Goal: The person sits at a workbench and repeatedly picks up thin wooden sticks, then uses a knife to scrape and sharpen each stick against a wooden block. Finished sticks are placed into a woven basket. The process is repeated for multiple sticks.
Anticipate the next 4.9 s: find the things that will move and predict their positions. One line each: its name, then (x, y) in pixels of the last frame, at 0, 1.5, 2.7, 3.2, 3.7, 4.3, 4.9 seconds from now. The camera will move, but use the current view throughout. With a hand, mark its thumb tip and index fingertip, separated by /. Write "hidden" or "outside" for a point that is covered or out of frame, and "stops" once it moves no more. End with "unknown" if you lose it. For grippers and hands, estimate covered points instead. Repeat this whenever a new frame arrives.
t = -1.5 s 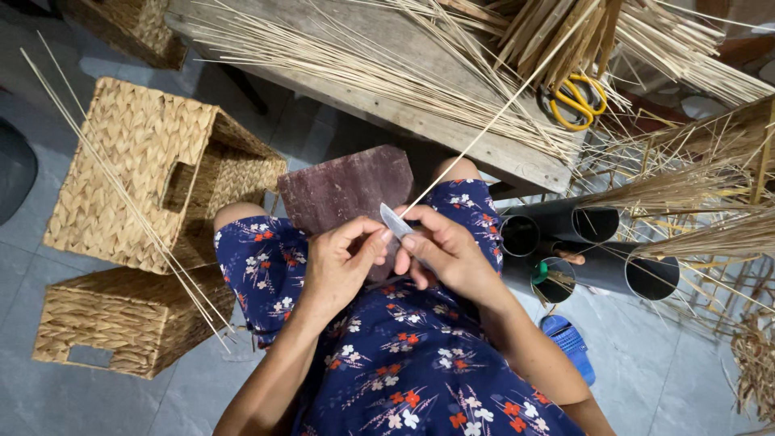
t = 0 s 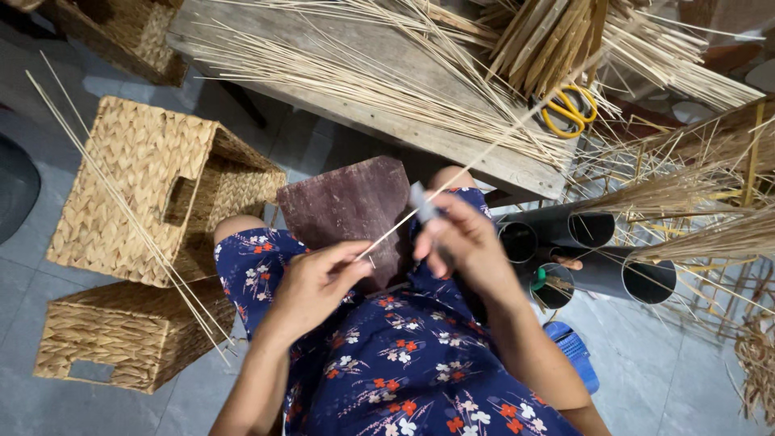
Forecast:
small knife with black handle: (441, 242) (511, 226) (471, 256) (462, 260) (467, 137) (459, 119) (480, 92)
thin pale wooden stick: (484, 153) (324, 274) (139, 224) (129, 221) stops
left hand: (364, 267)/(367, 247) (312, 286)/(326, 288) (158, 232)/(140, 231) (175, 228)/(163, 215) (293, 229)/(297, 217) (304, 225)/(307, 215) (307, 224)/(310, 214)
right hand: (433, 223)/(421, 201) (509, 184)/(503, 166) (456, 211)/(446, 207) (448, 217)/(441, 218) (453, 113)/(451, 112) (443, 98)/(444, 97) (455, 73)/(453, 71)

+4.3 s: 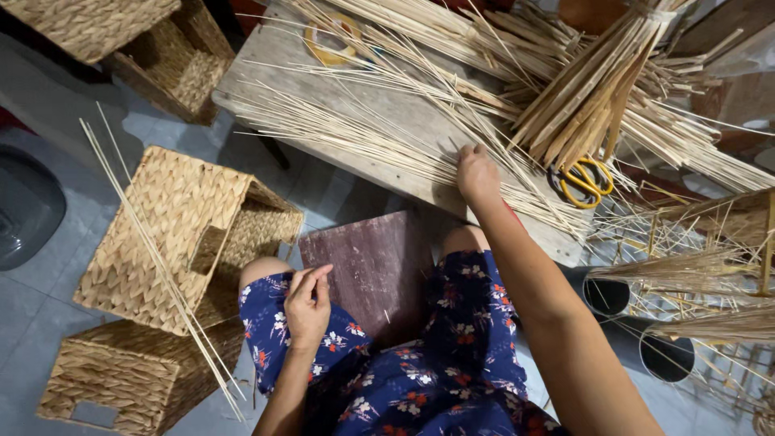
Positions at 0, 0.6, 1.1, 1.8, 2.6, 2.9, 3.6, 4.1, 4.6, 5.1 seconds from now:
small knife with black handle: (477, 177) (499, 155) (645, 124) (491, 293) (452, 342) (455, 353) (469, 342) (500, 341) (549, 329) (592, 317)
thin pale wooden stick: hidden (459, 114) (610, 88) (433, 238) (532, 206) (534, 224) (556, 235) (547, 252) (523, 281) (512, 297)
left hand: (323, 274)/(327, 265) (326, 273)/(330, 264) (329, 275)/(330, 262) (394, 291)/(408, 284) (412, 314)/(418, 306) (420, 317)/(422, 309) (405, 335)/(413, 327) (389, 351)/(398, 340) (366, 358)/(374, 345) (344, 370)/(356, 356)
right hand: (463, 157)/(463, 156) (477, 137)/(474, 135) (616, 89)/(611, 94) (484, 240)/(463, 235) (435, 320)/(414, 293) (439, 328)/(417, 297) (457, 321)/(435, 299) (488, 306)/(468, 285) (543, 286)/(525, 266) (600, 272)/(586, 250)

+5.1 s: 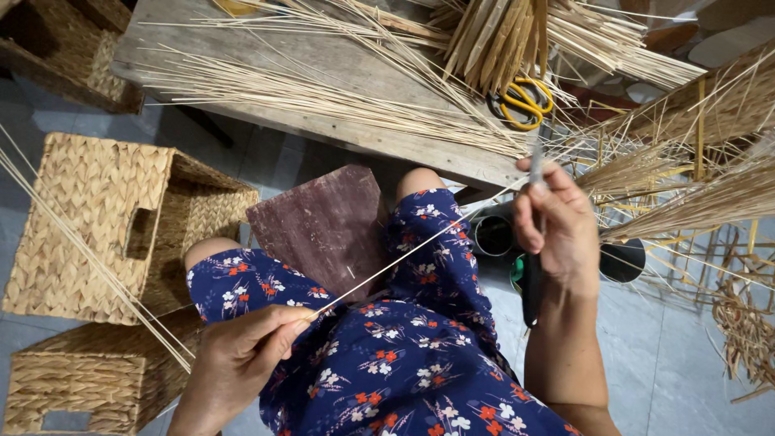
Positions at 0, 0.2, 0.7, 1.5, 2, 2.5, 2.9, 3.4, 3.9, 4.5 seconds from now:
small knife with black handle: (534, 230) (561, 233) (420, 277) (448, 259) (537, 218) (413, 287) (427, 265) (507, 235) (493, 243) (421, 270)
thin pale wooden stick: (454, 224) (437, 234) (473, 124) (479, 163) (412, 171) (501, 122) (484, 152) (452, 203) (437, 136) (482, 158)
left hand: (298, 326)/(308, 310) (286, 329)/(295, 314) (354, 261)/(359, 249) (340, 275)/(344, 263) (284, 295)/(289, 279) (361, 266)/(362, 251) (352, 270)/(354, 259) (305, 304)/(310, 288) (303, 286)/(309, 271) (341, 276)/(344, 260)
right hand: (537, 184)/(522, 166) (580, 170)/(570, 148) (410, 262)/(387, 219) (431, 223)/(411, 206) (551, 166)/(545, 134) (393, 262)/(371, 233) (410, 243)/(389, 227) (502, 189)/(487, 173) (488, 205)/(480, 168) (408, 242)/(391, 225)

